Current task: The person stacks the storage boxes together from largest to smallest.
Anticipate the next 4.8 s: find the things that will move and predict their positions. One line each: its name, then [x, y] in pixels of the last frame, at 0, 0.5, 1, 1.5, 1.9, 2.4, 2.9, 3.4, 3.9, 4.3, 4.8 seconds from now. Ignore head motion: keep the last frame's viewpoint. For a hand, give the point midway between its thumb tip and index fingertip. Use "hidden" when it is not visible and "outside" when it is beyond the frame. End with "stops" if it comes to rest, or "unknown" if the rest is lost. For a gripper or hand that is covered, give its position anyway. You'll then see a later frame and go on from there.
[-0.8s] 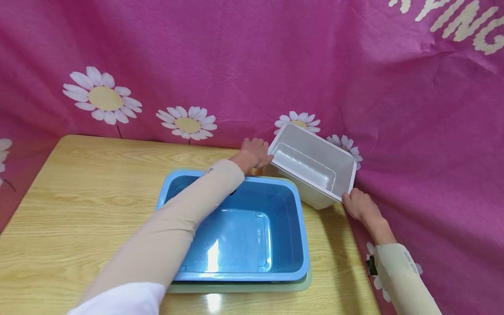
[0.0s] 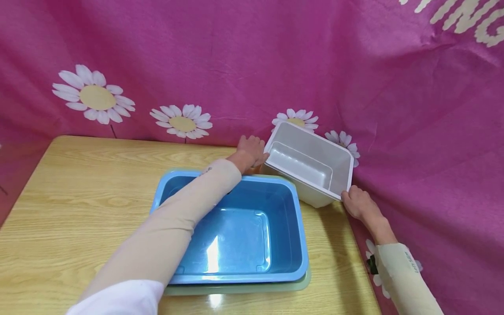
light gray plastic storage box: [308, 164] [308, 163] [308, 162] [309, 158] [310, 149] [305, 142] [303, 131] [295, 122] [285, 124] [277, 126] [270, 133]
left hand: [265, 153] [267, 154] [268, 154] [269, 147] [269, 136] [261, 129] [253, 120] [243, 116] [226, 123] [212, 130] [203, 140]
right hand: [345, 193] [347, 190] [345, 187] [349, 182] [353, 178] [354, 171] [355, 162] [353, 156] [349, 155] [345, 157] [340, 162]

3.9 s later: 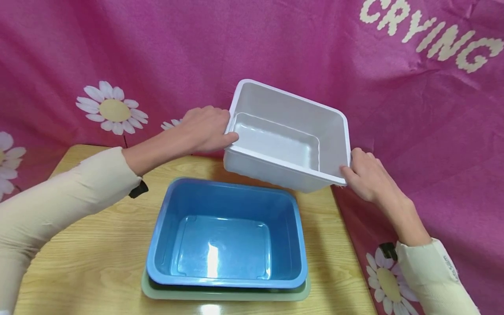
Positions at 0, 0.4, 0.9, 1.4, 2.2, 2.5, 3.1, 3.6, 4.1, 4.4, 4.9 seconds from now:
light gray plastic storage box: [287, 136] [280, 138] [273, 143] [267, 152] [254, 178] [251, 186] [247, 199] [246, 209] [243, 213] [244, 215] [239, 221]
left hand: [234, 134] [221, 139] [213, 148] [208, 160] [186, 192] [178, 204] [171, 218] [167, 228] [167, 232] [169, 235] [171, 240]
right hand: [347, 166] [343, 167] [338, 172] [339, 184] [333, 209] [333, 216] [332, 227] [330, 235] [325, 236] [325, 239] [317, 242]

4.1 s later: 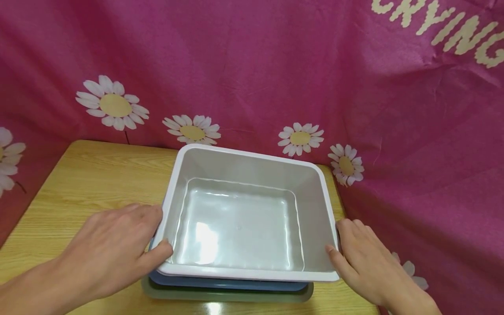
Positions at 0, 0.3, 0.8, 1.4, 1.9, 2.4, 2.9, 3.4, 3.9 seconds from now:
light gray plastic storage box: [246, 214] [246, 216] [242, 222] [238, 224] [237, 226] [233, 228] [232, 230] [231, 231] hidden
left hand: [168, 234] [170, 237] [172, 241] [173, 243] [173, 244] stops
right hand: [330, 238] [330, 241] [321, 244] [314, 244] [310, 245] [304, 247] [301, 246] [299, 248] unknown

